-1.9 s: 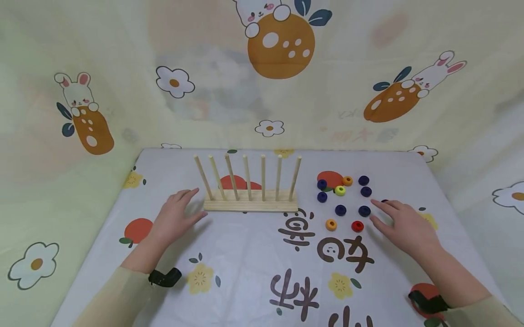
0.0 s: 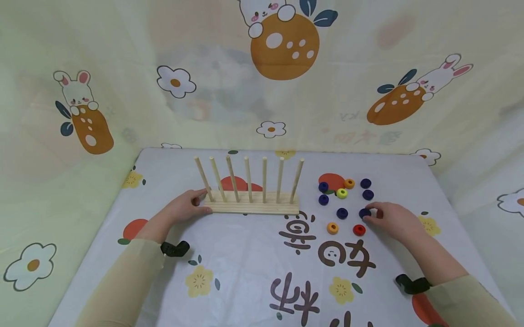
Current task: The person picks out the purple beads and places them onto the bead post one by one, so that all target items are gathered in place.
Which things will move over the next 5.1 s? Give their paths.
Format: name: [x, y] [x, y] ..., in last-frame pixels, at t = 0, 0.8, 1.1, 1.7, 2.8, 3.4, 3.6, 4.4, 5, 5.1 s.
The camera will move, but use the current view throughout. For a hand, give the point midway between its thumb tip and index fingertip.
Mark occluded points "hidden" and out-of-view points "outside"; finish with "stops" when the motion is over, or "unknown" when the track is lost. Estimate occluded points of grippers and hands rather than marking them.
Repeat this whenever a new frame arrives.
purple bead: [365, 213] [366, 211] [364, 206] [356, 196] [329, 175] [315, 159] [309, 156] [301, 159] stops
right hand: [370, 215] [372, 212] [371, 209] [362, 197] [337, 179] [323, 162] [318, 159] [311, 161] stops

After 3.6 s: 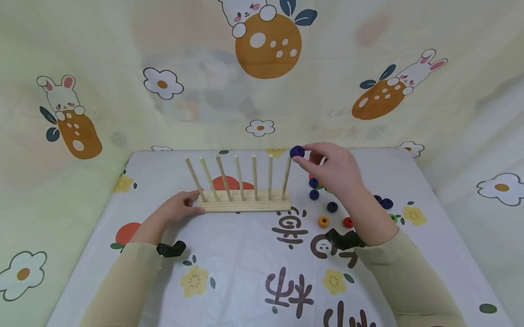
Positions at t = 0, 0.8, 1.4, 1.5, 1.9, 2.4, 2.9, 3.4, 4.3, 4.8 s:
purple bead: [297, 153] [290, 156] [290, 159] [290, 159] [288, 162] [283, 198] stops
right hand: [306, 154] [299, 157] [298, 160] [297, 160] [299, 159] [300, 161] [304, 166] [314, 177] [346, 199] [344, 203]

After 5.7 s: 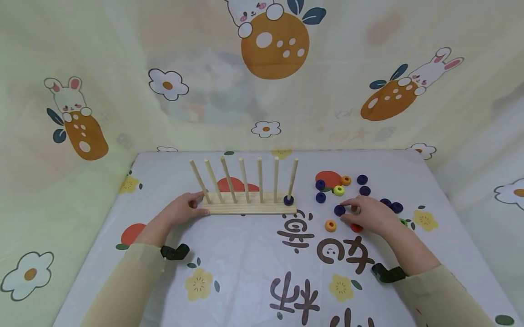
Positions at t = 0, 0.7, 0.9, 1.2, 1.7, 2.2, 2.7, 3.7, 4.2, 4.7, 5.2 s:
purple bead: [340, 210] [338, 209] [336, 206] [334, 201] [330, 196] [328, 193] [320, 186] [310, 164] [304, 154] [300, 155] [297, 157]
right hand: [347, 212] [344, 210] [344, 207] [342, 202] [339, 198] [334, 194] [328, 189] [319, 166] [312, 157] [308, 158] [304, 159]

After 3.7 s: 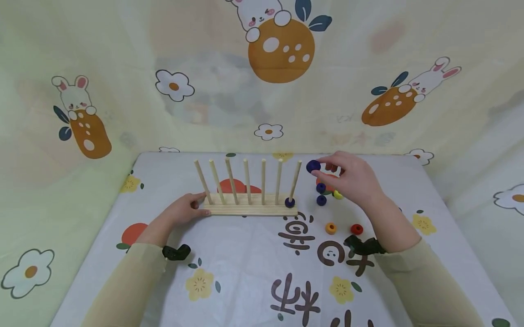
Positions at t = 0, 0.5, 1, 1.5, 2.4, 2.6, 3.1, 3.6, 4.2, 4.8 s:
purple bead: [313, 166] [307, 156] [303, 157] [299, 160] [298, 162] [298, 162] [291, 199] stops
right hand: [321, 168] [315, 160] [311, 160] [307, 162] [306, 164] [306, 164] [307, 163] [310, 173] [326, 191] [331, 197]

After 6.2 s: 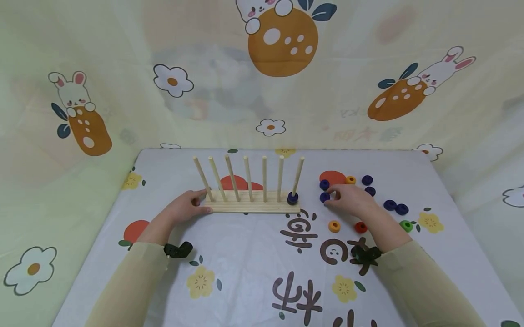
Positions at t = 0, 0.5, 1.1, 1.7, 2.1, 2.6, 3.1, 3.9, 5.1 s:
purple bead: [325, 196] [327, 196] [326, 191] [324, 184] [323, 181] [323, 174] [320, 166] [313, 157] [302, 157]
right hand: [333, 198] [334, 198] [333, 194] [332, 189] [331, 185] [332, 178] [329, 169] [320, 160] [310, 159]

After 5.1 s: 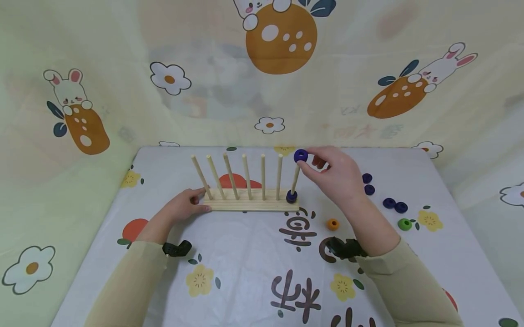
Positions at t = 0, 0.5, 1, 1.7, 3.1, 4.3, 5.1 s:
purple bead: [300, 156] [300, 158] [292, 190] stops
right hand: [308, 158] [308, 159] [310, 160] [316, 162] [330, 177] [333, 184] [331, 177]

